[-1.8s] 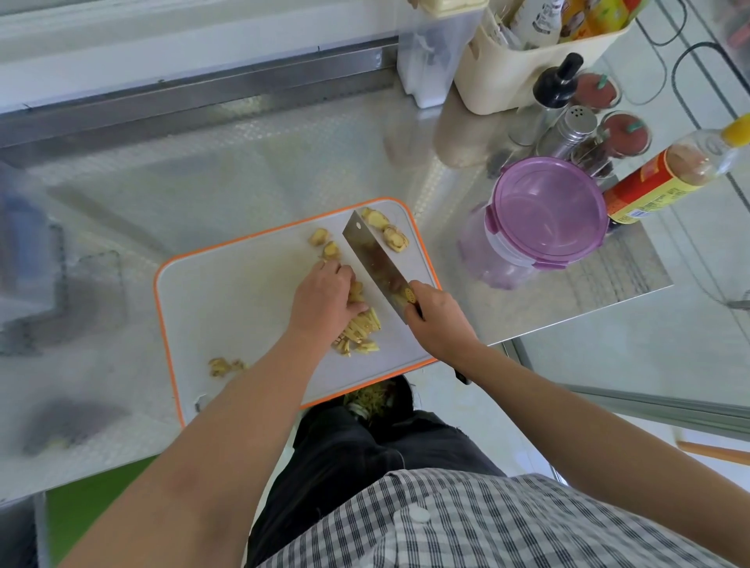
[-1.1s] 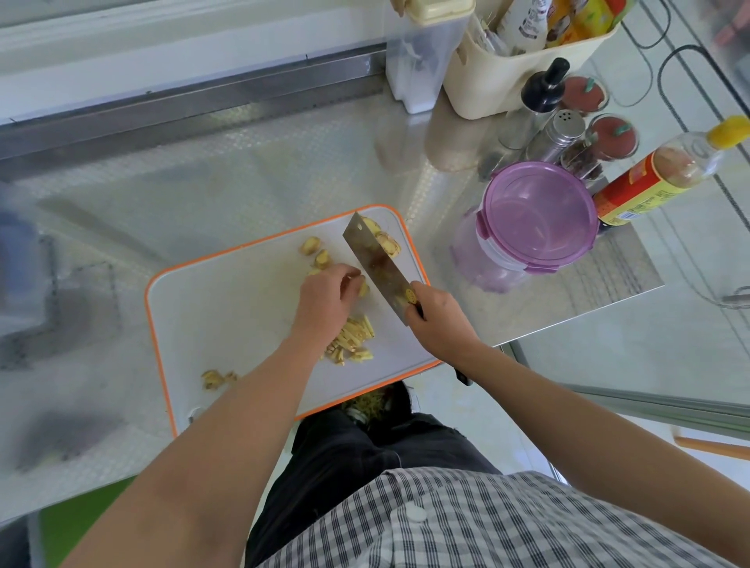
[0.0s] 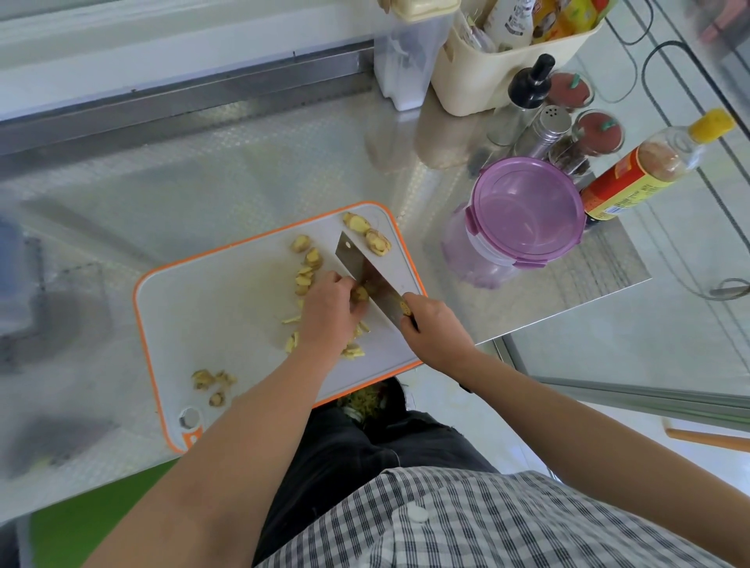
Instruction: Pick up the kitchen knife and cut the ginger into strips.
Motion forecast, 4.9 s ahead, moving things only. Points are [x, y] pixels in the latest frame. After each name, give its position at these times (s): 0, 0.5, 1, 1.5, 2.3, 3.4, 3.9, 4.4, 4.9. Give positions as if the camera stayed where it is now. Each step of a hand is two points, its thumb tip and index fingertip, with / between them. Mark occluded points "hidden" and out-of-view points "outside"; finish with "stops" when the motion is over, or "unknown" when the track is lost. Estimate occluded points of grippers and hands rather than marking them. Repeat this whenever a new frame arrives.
kitchen cleaver with black handle: [382, 290] [392, 301] [394, 305] [384, 298] [383, 295] [375, 304] [409, 287] [382, 288] [367, 270]
stack of ginger slices: [360, 294] [377, 311] [378, 314] [376, 314] [376, 316] [372, 317] [366, 321] [360, 324] [353, 328]
left hand: [364, 299]/[353, 292] [382, 325]/[366, 314] [366, 334]/[373, 328] [366, 333]/[370, 333] [366, 328]/[369, 328] [365, 324]/[366, 330] [376, 326]/[383, 308] [361, 339]/[360, 327] [299, 283]/[297, 258]
right hand: [410, 314]/[417, 322] [423, 328]/[427, 333] [426, 331]/[430, 336] [414, 328]/[416, 331] [412, 326]/[414, 330] [407, 333]/[408, 335] [439, 323]/[445, 327] [412, 317]/[419, 323] [393, 301]/[401, 310]

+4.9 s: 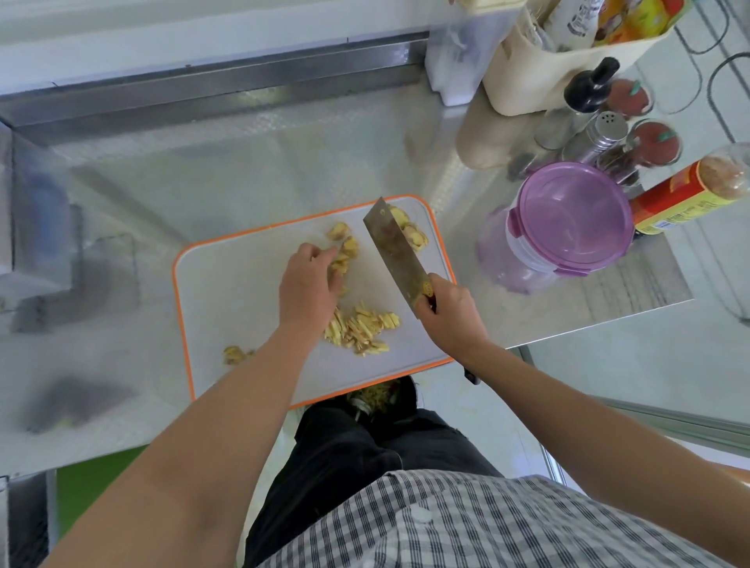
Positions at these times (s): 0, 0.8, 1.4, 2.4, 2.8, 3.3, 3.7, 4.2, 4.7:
stack of ginger slices: [336, 267] [336, 265] [339, 264] [340, 268] [336, 270] [339, 282] [341, 281] [347, 281] [371, 277]
left hand: [335, 271]/[334, 245] [341, 264]/[338, 259] [341, 264]/[340, 254] [342, 271]/[339, 263] [335, 261]/[334, 261] [336, 279]/[330, 280] [346, 281]/[342, 274] [350, 283]/[342, 280] [379, 278]/[377, 272]

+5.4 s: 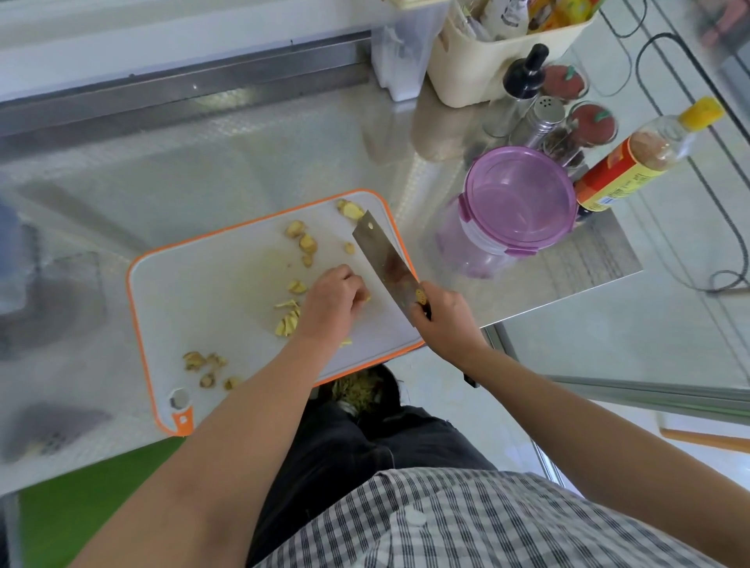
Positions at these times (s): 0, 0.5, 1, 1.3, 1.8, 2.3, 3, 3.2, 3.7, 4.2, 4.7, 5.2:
kitchen cleaver with black handle: [396, 273] [395, 275] [394, 280] [390, 289] [383, 291] [383, 292] [378, 292] [372, 291] [378, 291] [372, 281] [366, 283] [370, 287]
left hand: [358, 307]/[361, 299] [361, 300]/[359, 284] [361, 304]/[359, 277] [366, 300]/[355, 295] [367, 295]/[366, 292] [362, 296]/[364, 296] [362, 296]/[365, 297] [362, 296]/[363, 300] stops
right hand: [423, 303]/[431, 310] [420, 305]/[429, 314] [420, 310]/[430, 318] [418, 317]/[424, 323] [412, 318]/[416, 325] [411, 318]/[416, 327] [411, 321]/[410, 323] [405, 322]/[401, 321] [409, 321]/[412, 325] [402, 314]/[402, 316] [397, 314]/[395, 315] [401, 319]/[399, 320]

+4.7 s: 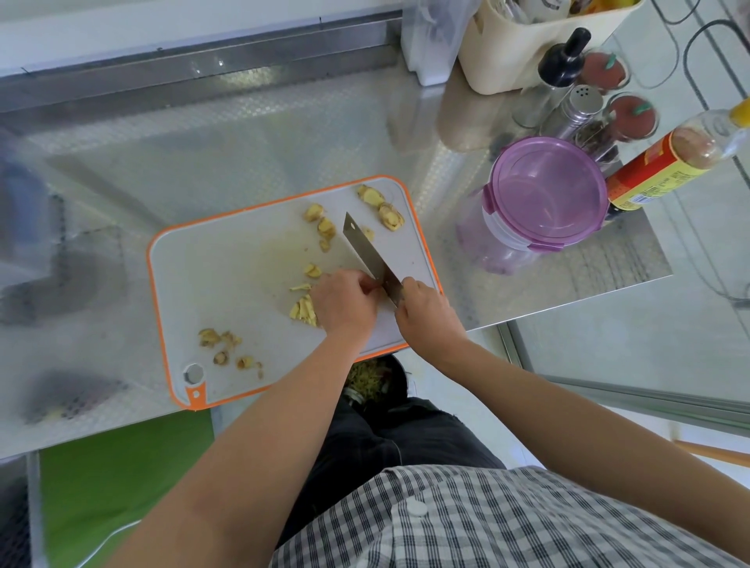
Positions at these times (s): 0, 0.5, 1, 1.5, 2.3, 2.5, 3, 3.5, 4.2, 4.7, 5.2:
kitchen cleaver with black handle: [382, 271] [387, 276] [384, 268] [396, 279] [374, 260] [369, 260] [371, 250] [373, 235] [370, 235] [371, 235] [376, 234]
stack of ginger slices: [380, 293] [382, 295] [383, 294] [384, 290] [362, 301] stops
left hand: [376, 286]/[379, 287] [376, 285]/[378, 292] [373, 284]/[375, 288] [354, 282]/[353, 282] [306, 270]/[305, 259] [310, 270]/[309, 266] [311, 269]/[309, 276] [316, 221]/[319, 217] [320, 226]/[327, 211] [318, 225]/[323, 216] [336, 230]/[337, 217]
right hand: [412, 304]/[410, 305] [416, 309]/[414, 310] [410, 301]/[409, 302] [427, 312]/[421, 311] [401, 293]/[402, 298] [397, 292]/[400, 299] [397, 281]/[402, 291] [397, 266]/[405, 275] [393, 263]/[400, 274] [393, 262]/[400, 274] [399, 263]/[407, 274]

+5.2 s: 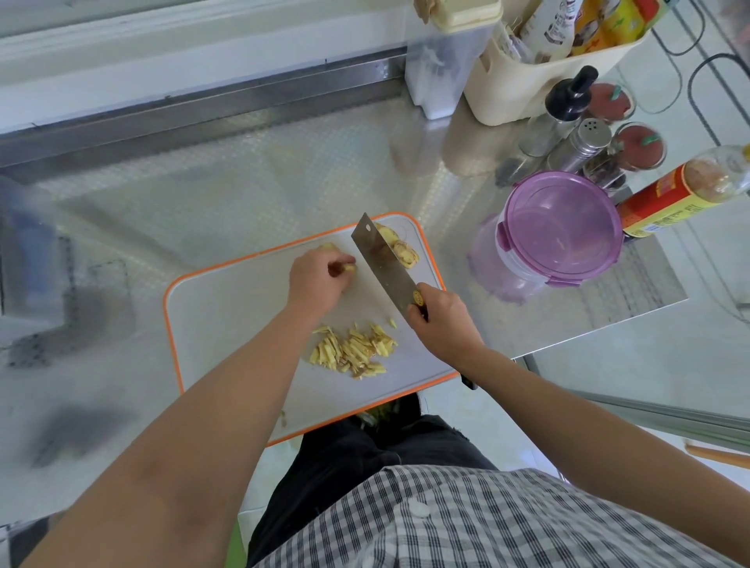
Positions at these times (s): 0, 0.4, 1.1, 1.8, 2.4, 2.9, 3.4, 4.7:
kitchen cleaver with black handle: [393, 275] [418, 296] [415, 295] [412, 297] [416, 303] [414, 305] [412, 303] [402, 299]
stack of ginger slices: [347, 267] [385, 293] [380, 295] [375, 300] [386, 305] stops
left hand: [352, 272]/[352, 258] [397, 293]/[388, 290] [391, 294]/[372, 288] [380, 304]/[373, 295] [389, 312]/[373, 301] [394, 300]/[382, 301] [393, 301]/[388, 306] [388, 303]/[388, 307]
right hand: [418, 303]/[426, 315] [446, 323]/[452, 332] [448, 325]/[453, 332] [446, 320]/[453, 328] [451, 330]/[455, 337] [445, 332]/[448, 341] [444, 333]/[447, 341] [433, 329]/[437, 338]

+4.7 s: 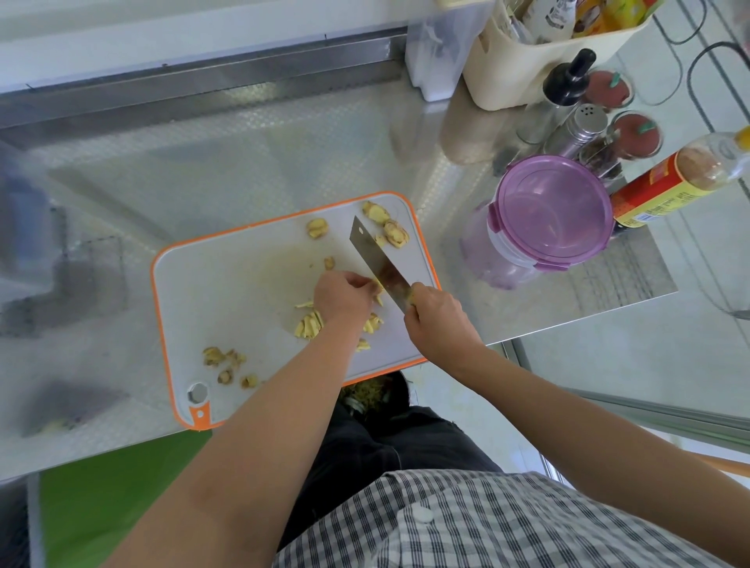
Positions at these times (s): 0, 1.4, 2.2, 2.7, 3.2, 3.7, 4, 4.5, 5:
kitchen cleaver with black handle: [389, 274] [384, 277] [379, 279] [387, 277] [385, 280] [384, 279] [380, 278] [393, 262] [379, 297]
stack of ginger slices: [375, 288] [375, 288] [370, 289] [377, 292] [374, 292] [372, 292] [373, 291] [380, 284] [362, 307]
left hand: [376, 281]/[376, 285] [373, 281]/[378, 284] [365, 285]/[366, 288] [371, 277]/[368, 285] [367, 285]/[367, 288] [367, 287]/[371, 288] [368, 287]/[372, 287] [363, 283]/[365, 290] [338, 294]/[342, 295]
right hand: [419, 306]/[422, 314] [411, 309]/[411, 314] [406, 310]/[406, 315] [414, 307]/[415, 313] [410, 308]/[413, 316] [409, 307]/[412, 317] [403, 307]/[406, 314] [418, 294]/[422, 302] [413, 324]/[409, 329]

